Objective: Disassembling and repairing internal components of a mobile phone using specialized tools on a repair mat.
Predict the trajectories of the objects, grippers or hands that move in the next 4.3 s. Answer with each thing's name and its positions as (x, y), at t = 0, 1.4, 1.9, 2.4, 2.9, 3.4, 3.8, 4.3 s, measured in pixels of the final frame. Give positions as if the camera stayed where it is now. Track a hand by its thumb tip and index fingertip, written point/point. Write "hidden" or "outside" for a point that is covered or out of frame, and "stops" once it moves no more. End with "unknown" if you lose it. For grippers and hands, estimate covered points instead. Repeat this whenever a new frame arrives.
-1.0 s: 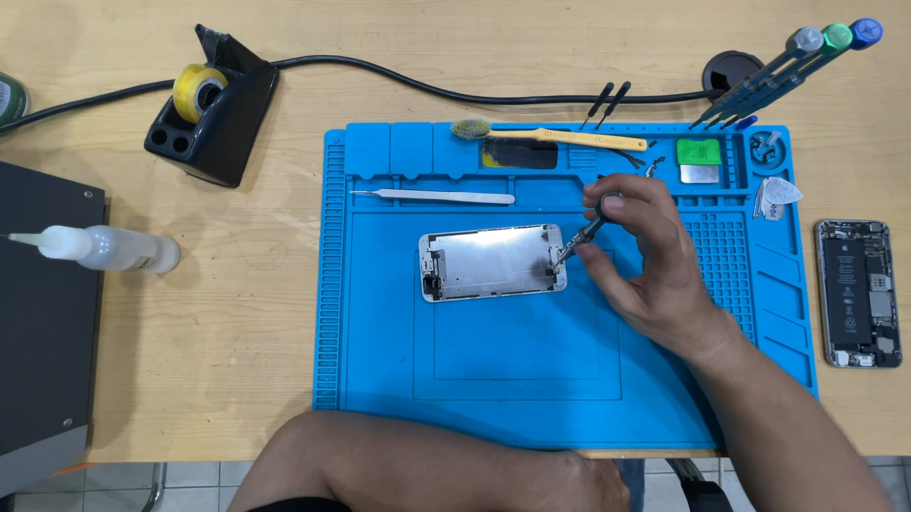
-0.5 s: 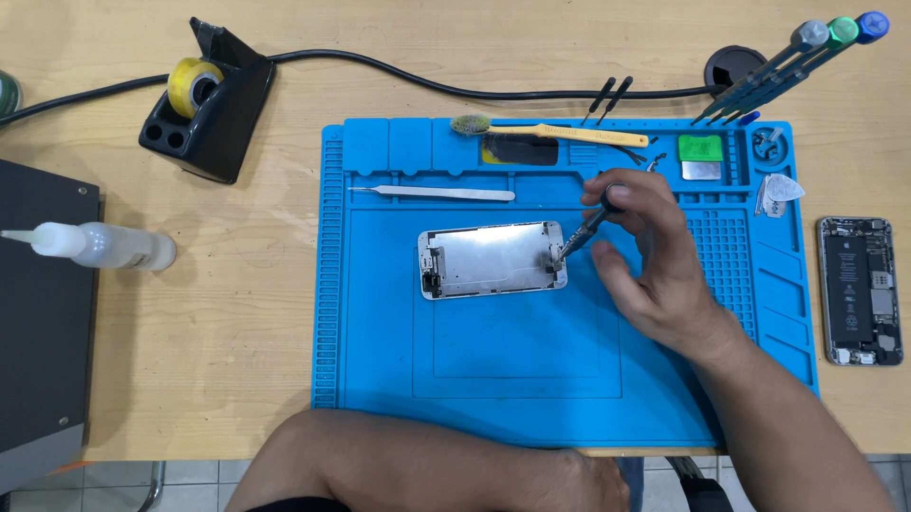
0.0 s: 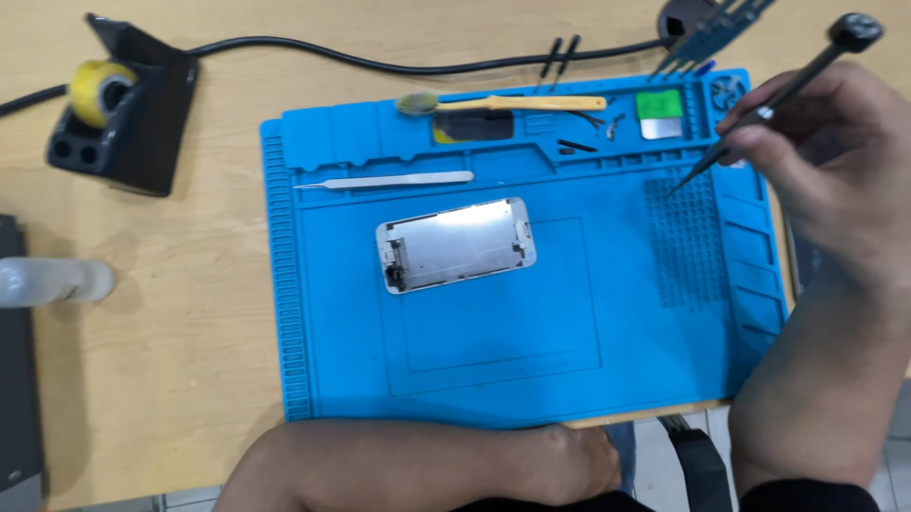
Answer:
black precision screwdriver: (769, 108) (763, 121) (793, 87) (681, 141) (691, 144) (719, 139) (686, 149) (733, 144)
white phone screen assembly with metal backplate: (455, 245) (455, 245) (455, 245) (457, 262) (503, 269) (486, 261) (500, 262) (503, 296)
left hand: (599, 477)/(602, 479) (568, 477)/(569, 482) (582, 471)/(589, 481) (562, 286)/(563, 253) (545, 268)/(535, 255) (452, 280)/(452, 232) (520, 302)/(532, 220) (500, 293)/(508, 279)
right hand: (739, 124)/(767, 87) (726, 163)/(724, 154) (766, 90)/(769, 83) (643, 159)/(636, 139) (662, 159)/(662, 132) (664, 140)/(802, 89) (623, 153)/(784, 88) (670, 130)/(836, 97)

